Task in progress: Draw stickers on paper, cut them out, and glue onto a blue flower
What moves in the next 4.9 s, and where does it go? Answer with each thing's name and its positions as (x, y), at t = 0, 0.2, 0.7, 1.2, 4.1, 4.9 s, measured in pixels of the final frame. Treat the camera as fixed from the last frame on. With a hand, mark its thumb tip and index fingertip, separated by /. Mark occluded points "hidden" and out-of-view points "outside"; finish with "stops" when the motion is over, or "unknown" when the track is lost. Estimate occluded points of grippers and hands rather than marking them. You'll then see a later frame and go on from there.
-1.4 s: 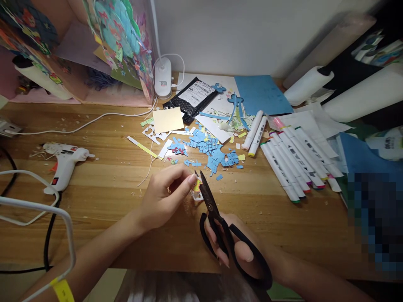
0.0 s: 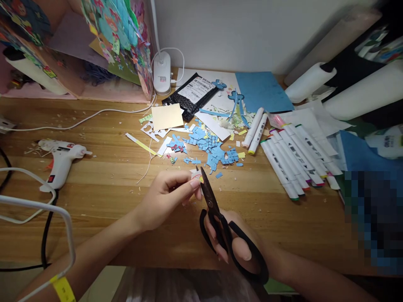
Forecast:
black scissors: (219, 223) (219, 223) (218, 224) (219, 225) (241, 157) hidden
white paper strip with cut-out holes: (195, 181) (195, 178) (194, 170) (196, 169) hidden (233, 146)
left hand: (200, 181)/(197, 203) (198, 179)/(196, 201) (198, 181)/(192, 199) (194, 178)/(190, 198) unknown
right hand: (245, 246)/(215, 241) (244, 250)/(215, 241) (249, 248)/(212, 241) (250, 254)/(216, 243) (241, 163)/(240, 164) unknown

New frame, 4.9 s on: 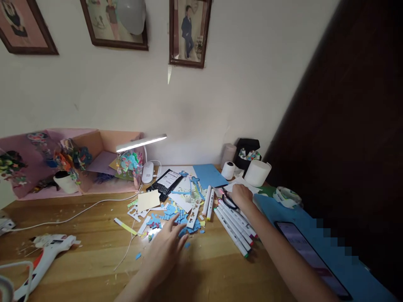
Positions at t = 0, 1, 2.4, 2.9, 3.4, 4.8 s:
blue paper flower with dark outline: hidden (194, 169) (179, 270) (181, 267) (179, 257) (181, 253)
left hand: (184, 236)/(188, 228) (137, 225)/(143, 232) (184, 292)/(179, 261) (180, 259)/(176, 277) (174, 250)/(175, 267) (179, 253)/(174, 254)

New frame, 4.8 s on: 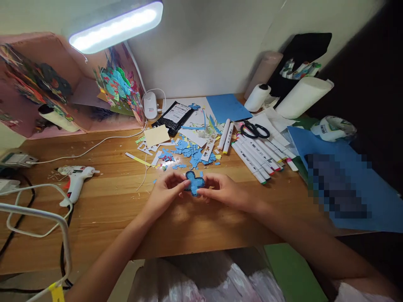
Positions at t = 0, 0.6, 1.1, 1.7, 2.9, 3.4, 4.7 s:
blue paper flower with dark outline: (195, 183) (193, 182) (193, 185) (197, 193) (195, 179) (190, 183) (198, 185)
left hand: (192, 183)/(187, 183) (196, 193)/(194, 190) (192, 184)/(190, 185) (195, 186)/(189, 189) (191, 184)/(186, 191) (182, 175)/(179, 187) (196, 193)/(190, 193)
right hand: (197, 192)/(201, 190) (200, 182)/(202, 183) (199, 185)/(200, 183) (198, 188)/(199, 187) (203, 177)/(206, 174) (196, 193)/(202, 192) (201, 176)/(204, 180)

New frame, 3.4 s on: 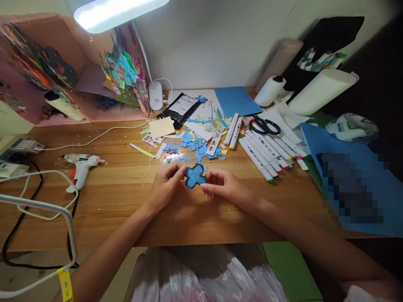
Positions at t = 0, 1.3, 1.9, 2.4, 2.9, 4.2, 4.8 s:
blue paper flower with dark outline: (195, 175) (203, 178) (197, 174) (197, 188) (200, 175) (202, 181) (197, 178)
left hand: (187, 168)/(184, 179) (201, 186)/(195, 186) (196, 174)/(192, 181) (199, 179)/(195, 183) (199, 179)/(192, 184) (201, 185)/(193, 191) (195, 174)/(193, 184)
right hand: (200, 186)/(207, 186) (207, 170)/(209, 174) (204, 177)/(207, 178) (202, 184)/(204, 187) (204, 177)/(207, 175) (207, 173)/(206, 176) (202, 185)/(204, 187)

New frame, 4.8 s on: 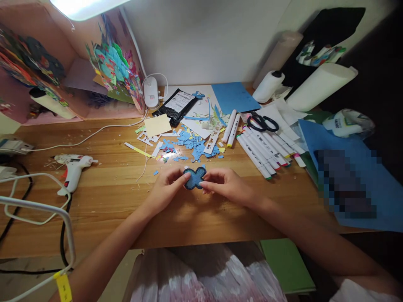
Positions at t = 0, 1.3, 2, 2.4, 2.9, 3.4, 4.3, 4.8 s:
blue paper flower with dark outline: (195, 178) (191, 183) (186, 186) stops
white hot glue gun: (74, 164) (74, 164) (74, 164) (74, 164) (71, 170) (90, 165) (222, 177) (224, 184)
left hand: (192, 174)/(190, 184) (177, 164)/(187, 173) unknown
right hand: (199, 185)/(202, 187) (201, 187)/(203, 192) (192, 180)/(196, 181) (197, 178)/(202, 180) (214, 165)/(210, 178) (200, 184)/(198, 193) (210, 197)/(202, 195) (216, 199)/(225, 212)

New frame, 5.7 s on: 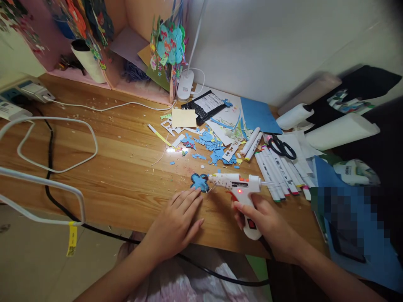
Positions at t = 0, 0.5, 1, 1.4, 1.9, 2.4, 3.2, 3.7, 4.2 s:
white hot glue gun: (243, 187) (242, 186) (240, 188) (240, 187) (243, 189) (246, 197) (243, 192) (238, 191) (220, 171)
right hand: (234, 202)/(236, 216) (235, 200)/(242, 215) (233, 202)/(237, 216) (232, 202)/(233, 214) (235, 203)/(236, 210) (235, 208)/(231, 211) (234, 203)/(230, 203) (232, 202)/(225, 199) (221, 185)/(239, 195)

